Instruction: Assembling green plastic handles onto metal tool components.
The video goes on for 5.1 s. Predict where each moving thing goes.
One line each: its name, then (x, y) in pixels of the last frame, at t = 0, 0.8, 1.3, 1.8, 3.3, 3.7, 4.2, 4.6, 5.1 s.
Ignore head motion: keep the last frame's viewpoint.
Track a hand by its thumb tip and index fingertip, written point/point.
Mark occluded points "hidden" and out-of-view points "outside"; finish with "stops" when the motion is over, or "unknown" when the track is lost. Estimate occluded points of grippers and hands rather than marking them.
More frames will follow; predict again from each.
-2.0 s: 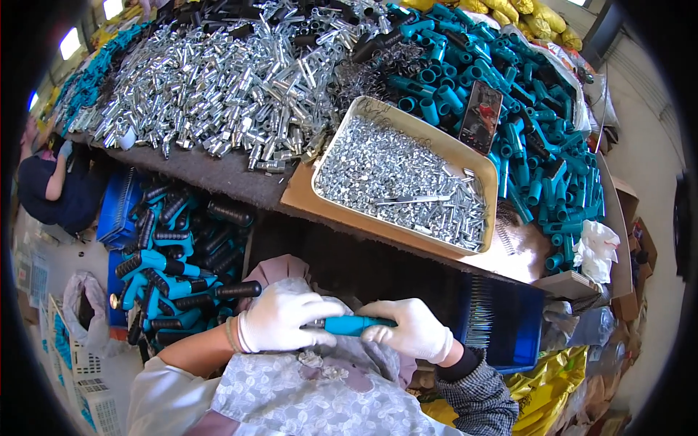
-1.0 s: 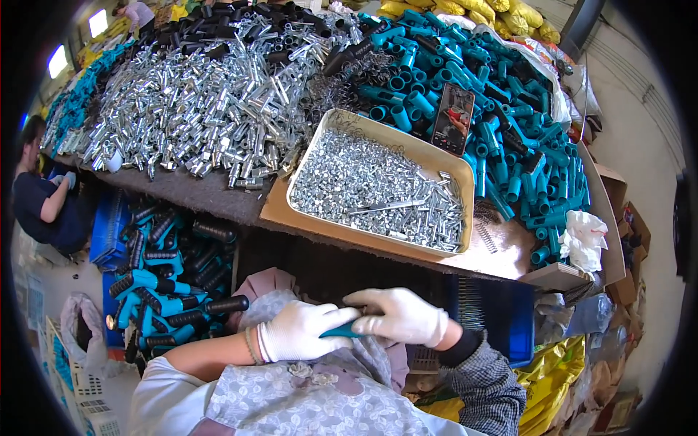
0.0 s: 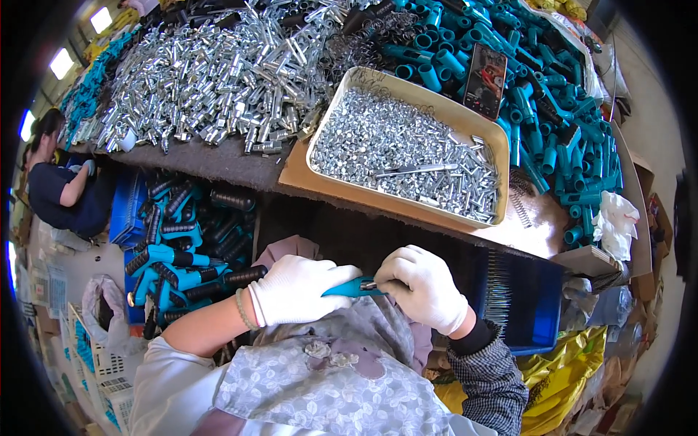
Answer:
teal slotted plastic barrel: (353, 288) (360, 299) (363, 274) (352, 277) (353, 294) (353, 283) (349, 248) (355, 241) (371, 243)
steel tube tool core: hidden hidden hidden hidden hidden hidden hidden (322, 301) (305, 296)
left hand: (350, 299)/(351, 277) (353, 311)/(365, 286) (351, 293)/(356, 260) (344, 296)/(344, 264) (342, 302)/(365, 256) (348, 301)/(352, 263) (333, 277)/(332, 247) (341, 263)/(348, 241) (352, 276)/(355, 246)
right hand: (384, 286)/(384, 283) (371, 305)/(375, 291) (404, 185)/(404, 179) (425, 135)/(424, 141) (357, 309)/(359, 279) (375, 262)/(377, 258) (417, 161)/(416, 155) (353, 262)/(359, 258) (345, 259)/(358, 235)

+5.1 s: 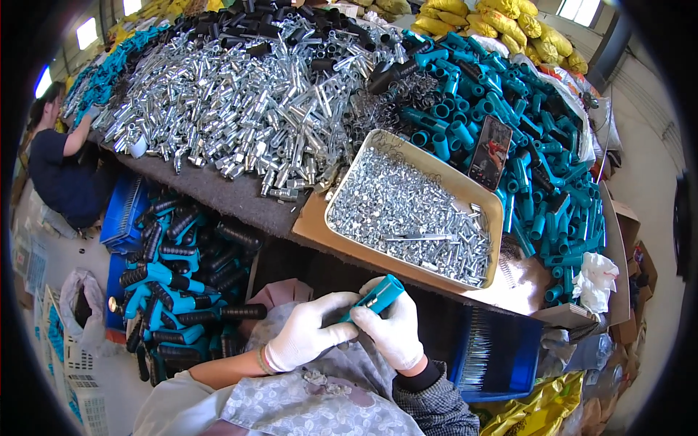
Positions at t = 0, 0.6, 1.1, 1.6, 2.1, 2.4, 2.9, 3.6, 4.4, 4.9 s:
teal slotted plastic barrel: (374, 300) (317, 283) (324, 268) (323, 269) (356, 339) (369, 334) (377, 322) (372, 309) (375, 313) (360, 319)
steel tube tool core: (308, 342) (290, 334) (295, 311) (296, 318) (325, 356) hidden hidden hidden hidden hidden
black grip sleeve: hidden hidden (430, 76) (394, 187) (384, 316) (380, 333) (389, 319) (382, 308) (383, 310) (369, 318)
coil spring: hidden hidden hidden hidden hidden hidden (430, 309) (418, 307) (418, 304) (405, 305)
left hand: (354, 328)/(359, 300) (299, 291)/(324, 280) (309, 272)/(329, 276) (307, 277)/(328, 269) (355, 325)/(372, 326) (380, 358)/(383, 312) (386, 346)/(391, 302) (373, 334)/(384, 290) (379, 336)/(385, 292) (368, 346)/(369, 299)
right hand: (350, 313)/(363, 291) (484, 171)/(496, 164) (422, 72)/(437, 67) (410, 178)/(411, 168) (383, 327)/(401, 288) (431, 316)/(433, 302) (448, 316)/(448, 304) (440, 247)/(438, 230) (549, 206)/(566, 208) (559, 216)/(561, 202)

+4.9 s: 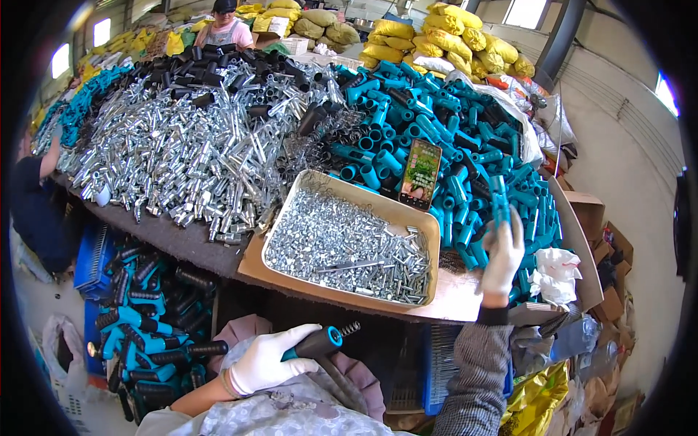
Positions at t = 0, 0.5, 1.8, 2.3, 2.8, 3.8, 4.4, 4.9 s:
teal slotted plastic barrel: (309, 346) (308, 351) (309, 354) (293, 365) (273, 374) (254, 349) hidden hidden
black grip sleeve: (317, 343) (316, 349) (325, 350) (314, 363) (294, 377) (276, 345) (278, 357) (269, 339)
teal and black pistol-grip handle: (499, 213) (472, 317) (420, 324) (391, 366) (356, 364) (327, 343) (317, 357) (307, 326)
left hand: (319, 369)/(316, 326) (317, 374)/(315, 333) (322, 372)/(325, 332) (306, 384)/(312, 345) (282, 391)/(301, 369) (270, 362)/(268, 348) (277, 365)/(274, 353) (281, 362)/(279, 348)
right hand: (503, 223)/(505, 209) (461, 300)/(473, 288) (451, 307)/(432, 285) (422, 346)/(381, 353) (343, 385)/(322, 378) (358, 358)/(350, 339) (335, 370)/(324, 350) (339, 368)/(326, 354)

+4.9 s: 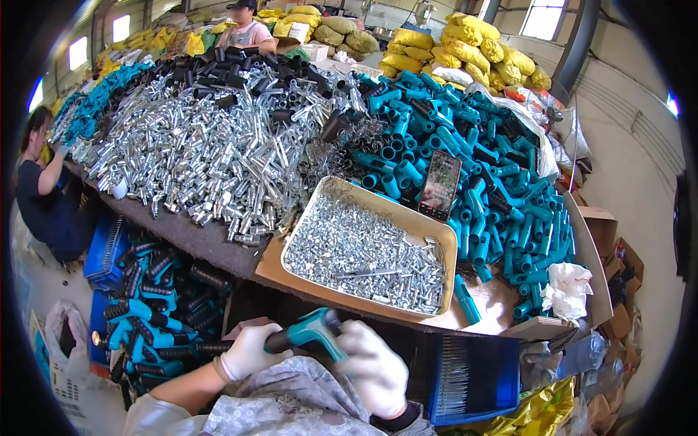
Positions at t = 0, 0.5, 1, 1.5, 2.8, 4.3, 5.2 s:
teal slotted plastic barrel: hidden hidden (317, 342) (314, 361) (325, 369) stops
steel tube tool core: hidden hidden (308, 314) (313, 341) (308, 361) stops
black grip sleeve: (279, 341) (275, 357) (323, 367) hidden hidden hidden hidden
teal and black pistol-grip handle: (318, 329) (327, 371) (337, 393) (322, 392) (388, 374) stops
silver metal nozzle fitting: hidden hidden hidden (225, 227) (288, 353) (285, 360) (282, 356)
left hand: (288, 365)/(287, 352) (274, 353)/(274, 345) (245, 252)/(242, 230) (233, 238)/(230, 222) (282, 355)/(292, 348) (281, 366)/(292, 357) (283, 363)/(290, 354)
right hand: (349, 372)/(336, 358) (353, 353)/(342, 361) (307, 356)/(303, 346) (306, 371)/(297, 345) (307, 370)/(308, 348) stops

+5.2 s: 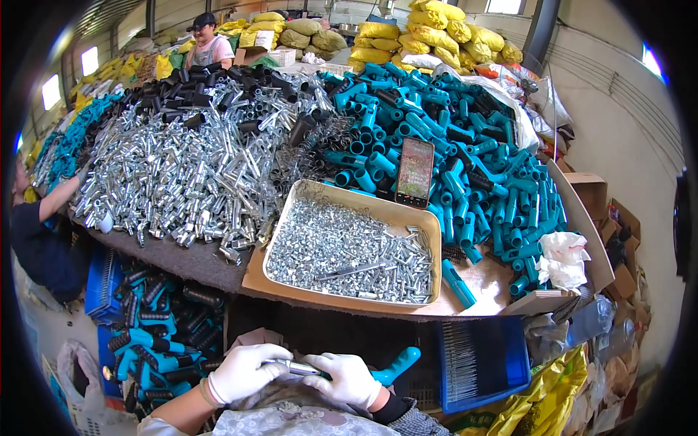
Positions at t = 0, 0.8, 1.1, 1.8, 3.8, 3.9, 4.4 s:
teal slotted plastic barrel: (324, 376) (342, 355) (308, 349) hidden hidden hidden hidden
steel tube tool core: (305, 370) (368, 344) hidden hidden hidden hidden hidden
teal and black pistol-grip handle: (395, 367) (270, 376) (286, 374) (302, 367) (316, 349) (309, 344) (139, 330)
silver metal nozzle fitting: (281, 364) (392, 332) hidden hidden hidden hidden hidden
left hand: (283, 371)/(288, 361) (273, 393)/(278, 359) (289, 381)/(288, 352) (308, 364)/(305, 348) (314, 354)/(311, 347) (311, 354)/(308, 340) (142, 351)/(135, 317)
right hand: (307, 378)/(306, 357) (402, 324)/(384, 330) (308, 338)/(306, 333) (308, 344)/(307, 342) (308, 327)/(312, 324) (314, 319)/(312, 317) (337, 333)/(330, 335)

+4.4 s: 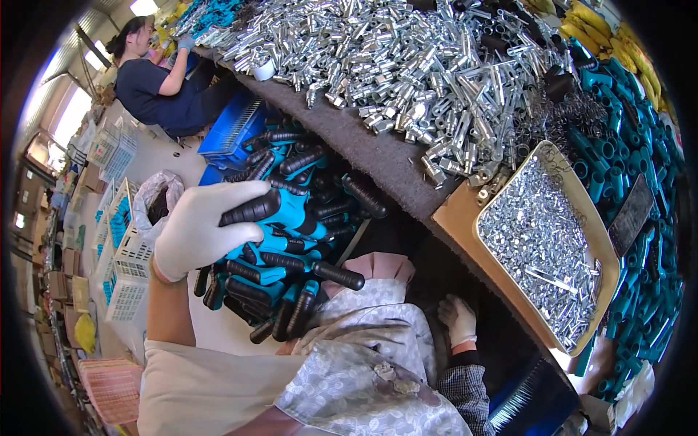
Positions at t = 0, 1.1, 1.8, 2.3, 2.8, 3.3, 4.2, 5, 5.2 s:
teal and black pistol-grip handle: (262, 209) (307, 251) (303, 249) hidden hidden hidden hidden hidden hidden
second black grip sleeve: hidden hidden (557, 85) (557, 85) (557, 85) (552, 76) (557, 82) (470, 309) (429, 291)
silver metal tube component: hidden hidden hidden hidden hidden hidden (458, 75) (445, 295) (422, 277)
left hand: (253, 236)/(264, 192) (297, 265)/(306, 237) (314, 258)/(321, 238) (309, 252)/(303, 250) (318, 261)/(314, 257) (403, 184)/(399, 176) (451, 78)/(460, 74) (461, 329)/(487, 281) (432, 314)/(442, 273)
right hand: (458, 297)/(448, 295) (451, 299)/(443, 297) (445, 298)/(437, 295) (441, 316)/(434, 310) (536, 151)/(528, 142) (525, 100)/(529, 101) (551, 87)/(563, 82) (498, 308)/(465, 290) (564, 235)/(565, 230)

